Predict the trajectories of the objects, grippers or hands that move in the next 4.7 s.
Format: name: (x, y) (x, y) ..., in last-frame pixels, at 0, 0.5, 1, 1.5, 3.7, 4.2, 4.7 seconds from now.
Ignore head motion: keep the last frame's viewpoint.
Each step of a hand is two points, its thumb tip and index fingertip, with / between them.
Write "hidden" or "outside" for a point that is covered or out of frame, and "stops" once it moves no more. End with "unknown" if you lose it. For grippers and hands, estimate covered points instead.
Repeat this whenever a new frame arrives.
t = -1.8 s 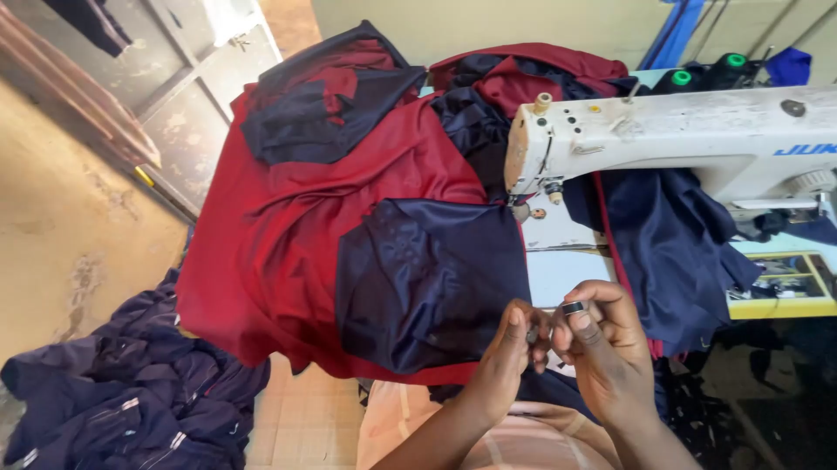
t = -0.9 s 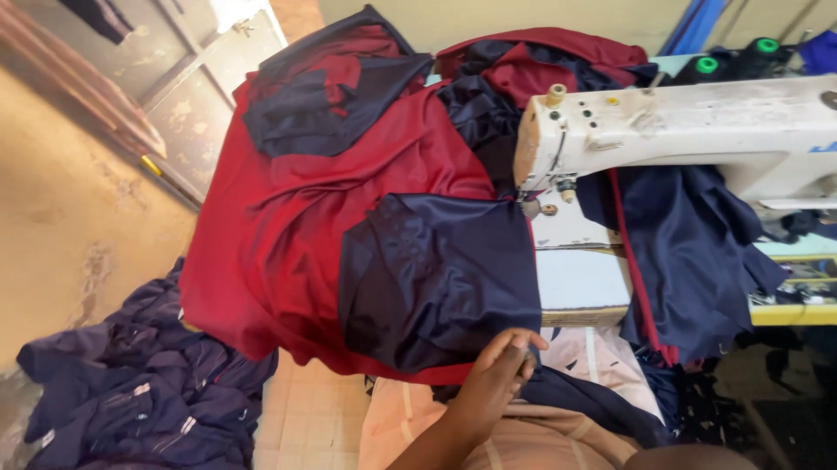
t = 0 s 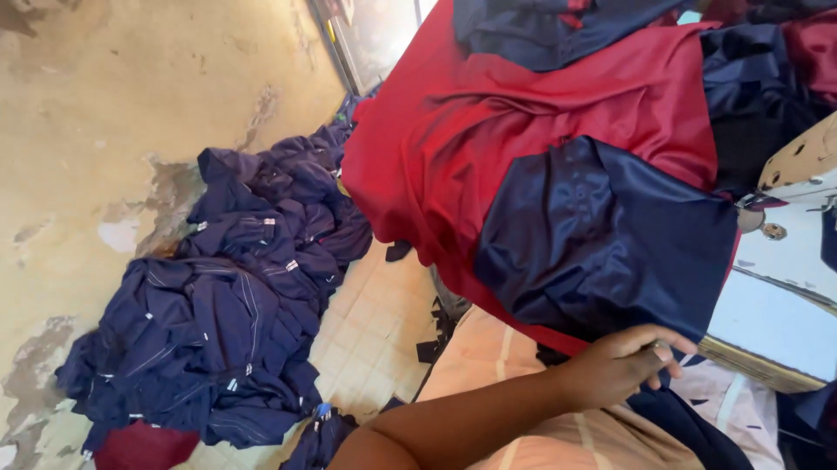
metal bobbin case: (658, 349) (659, 347) (660, 346) (641, 318) hidden hidden hidden
small metal bobbin: hidden (646, 349) (668, 343) (638, 316) hidden hidden hidden
left hand: (666, 346)/(690, 348) (653, 328)/(672, 317) (654, 346)/(670, 322) (622, 320)/(642, 301) unknown

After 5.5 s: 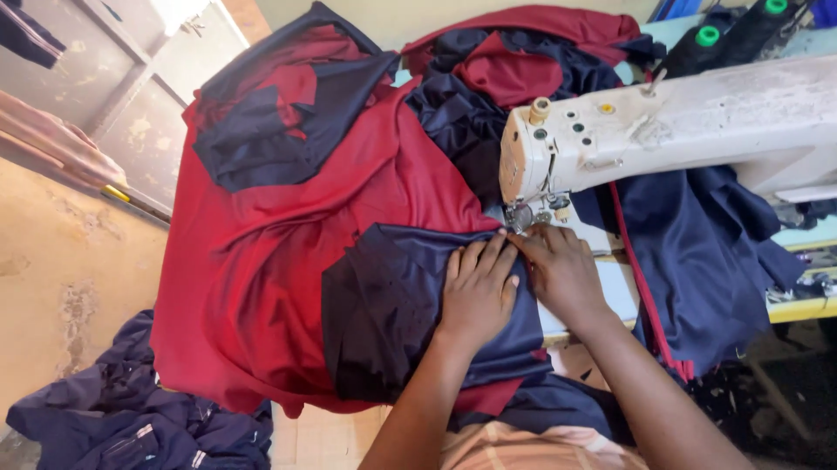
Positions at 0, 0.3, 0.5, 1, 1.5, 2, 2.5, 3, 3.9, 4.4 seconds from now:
navy satin fabric panel: (418, 313) (416, 305) (415, 301) (419, 289) (420, 292) (423, 252) (437, 203) (405, 201) stops
large red fabric panel: (294, 261) (295, 253) (295, 249) (296, 246) (291, 253) (302, 262) (308, 268) (312, 268) (314, 273) (318, 277)
left hand: (517, 278)/(515, 247) (521, 262)/(521, 227) (529, 266)/(524, 227) (532, 254)/(532, 218) (531, 294)/(518, 255) (492, 200)/(486, 193) (445, 65)/(457, 100) (486, 195)/(496, 198) (515, 231)/(498, 178) (521, 247)/(495, 184)
right hand: (533, 259)/(511, 238) (569, 242)/(557, 228) (727, 222)/(715, 190) (757, 238)/(755, 212) (556, 341)/(541, 320) (518, 302)/(500, 276) (495, 299)/(493, 256) (495, 303)/(494, 266) (789, 224)/(788, 199) (785, 220)/(791, 196)

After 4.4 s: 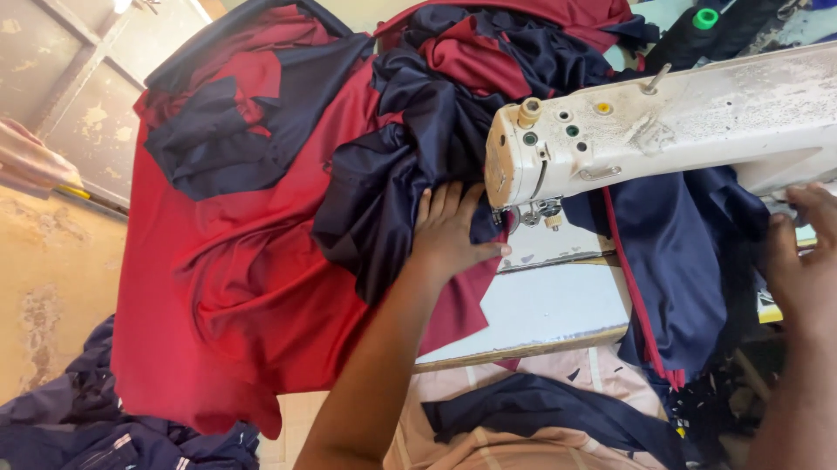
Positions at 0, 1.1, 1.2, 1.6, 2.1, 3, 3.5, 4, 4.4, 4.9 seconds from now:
navy satin fabric panel: (386, 202) (383, 256) (393, 275) (368, 249) (367, 214) stops
large red fabric panel: (288, 294) (447, 388) (464, 381) (462, 373) (480, 401) (214, 450) (242, 363) (238, 361) stops
navy satin fabric panel: (680, 261) (680, 261) (680, 261) (680, 261) (682, 256) outside (451, 394) (460, 375) (458, 367) (416, 343)
left hand: (507, 251)/(478, 182) (227, 184)/(275, 166) (323, 194)/(335, 186) (439, 236)/(428, 194) (517, 348)/(548, 320) (465, 387)/(471, 381) (488, 351)/(461, 319) (487, 305)/(468, 287) (482, 296)/(469, 277) (504, 281)/(496, 240)
right hand: (782, 219)/(789, 194) (517, 388)/(528, 406) (511, 389)/(535, 398) (518, 405)/(531, 419) (675, 361)/(670, 350) outside/(516, 444) (535, 316)/(546, 292) (488, 383)/(504, 394) (501, 387)/(498, 407) (643, 288)/(636, 276)

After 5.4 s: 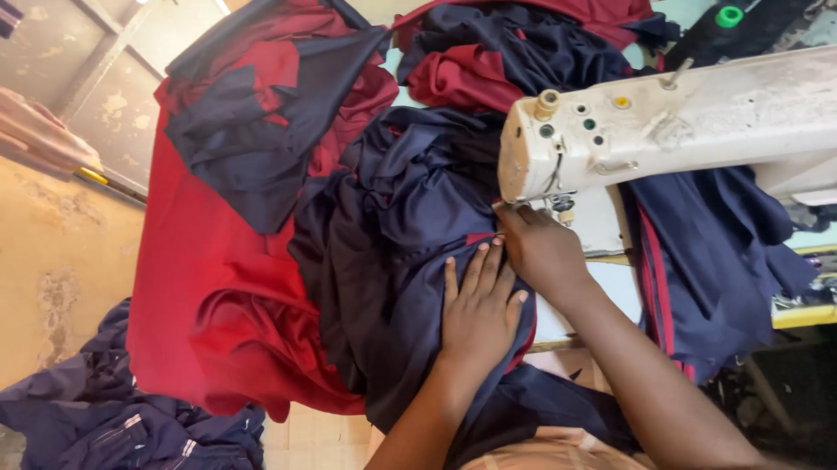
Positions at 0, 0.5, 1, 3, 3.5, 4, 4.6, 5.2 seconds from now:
large red fabric panel: (268, 333) (266, 327) (264, 332) (291, 358) (291, 358) (484, 331) (482, 349) (313, 377)
navy satin fabric panel: (432, 333) (430, 331) (425, 316) (432, 285) (392, 283) (398, 292) (395, 266) (449, 328)
left hand: (524, 294)/(514, 259) (522, 286)/(514, 245) (521, 258)/(518, 221) (467, 348)/(458, 328) (462, 289)/(465, 271) (428, 347)/(433, 326) (414, 308)/(391, 285) outside/(517, 466)
right hand: (508, 238)/(497, 210) (530, 248)/(506, 226) (783, 226)/(793, 191) (690, 278)/(676, 252) (448, 459)/(440, 445) (502, 371)/(495, 363) (499, 408)/(496, 399) (524, 452)/(513, 448)

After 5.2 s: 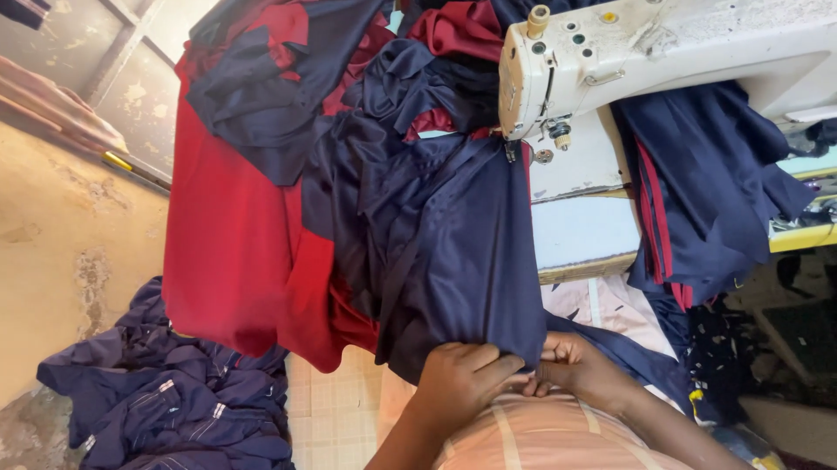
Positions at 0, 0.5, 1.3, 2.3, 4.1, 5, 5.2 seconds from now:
large red fabric panel: (327, 300) (328, 290) (350, 270) (365, 240) (393, 159) (375, 52) (375, 52)
navy satin fabric panel: (451, 255) (447, 241) (411, 174) (380, 124) (367, 100) (466, 6) (466, 6)
large red fabric panel: (222, 242) (222, 242) (222, 242) (222, 242) (222, 242) (222, 242) (244, 237)
left hand: (525, 377)/(515, 366) (544, 355)/(516, 332) (533, 216)/(508, 170) (512, 175)/(493, 137) (433, 215)/(368, 179) (356, 174)/(339, 168) (328, 205)/(316, 217)
right hand: (525, 367)/(515, 366) (525, 347)/(530, 362) (615, 213)/(605, 215) (760, 132)/(768, 107) (531, 206)/(516, 204) (528, 217)/(518, 211) (532, 227)/(519, 209)

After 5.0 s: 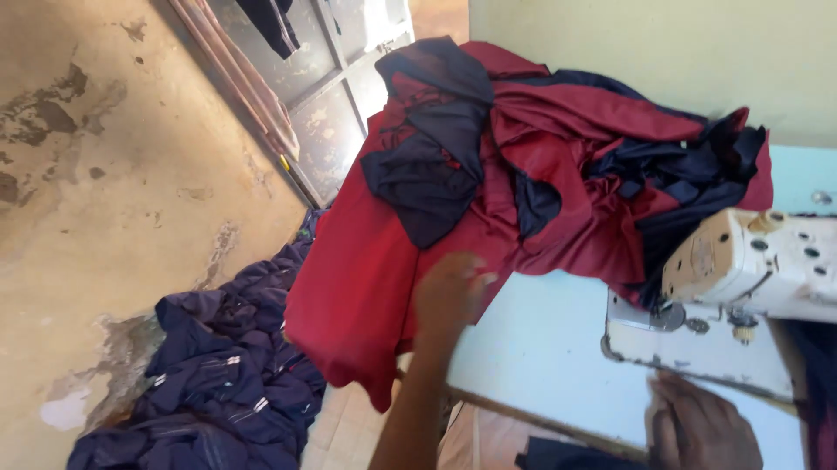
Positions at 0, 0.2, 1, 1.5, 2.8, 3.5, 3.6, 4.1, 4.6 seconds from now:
large red fabric panel: (379, 287) (376, 296) outside outside (532, 426) stops
navy satin fabric panel: outside outside outside outside outside outside outside (499, 402) (523, 374)
left hand: (493, 279)/(479, 266) (451, 290)/(438, 297) (559, 324)/(582, 323) (420, 331)/(447, 302) (701, 376)/(697, 356) outside/(756, 459) outside/(691, 448) (470, 233)/(497, 217) (593, 277)/(583, 266)
right hand: (662, 401)/(651, 388) (662, 412)/(652, 385) outside/(610, 469) outside outside outside outside outside outside

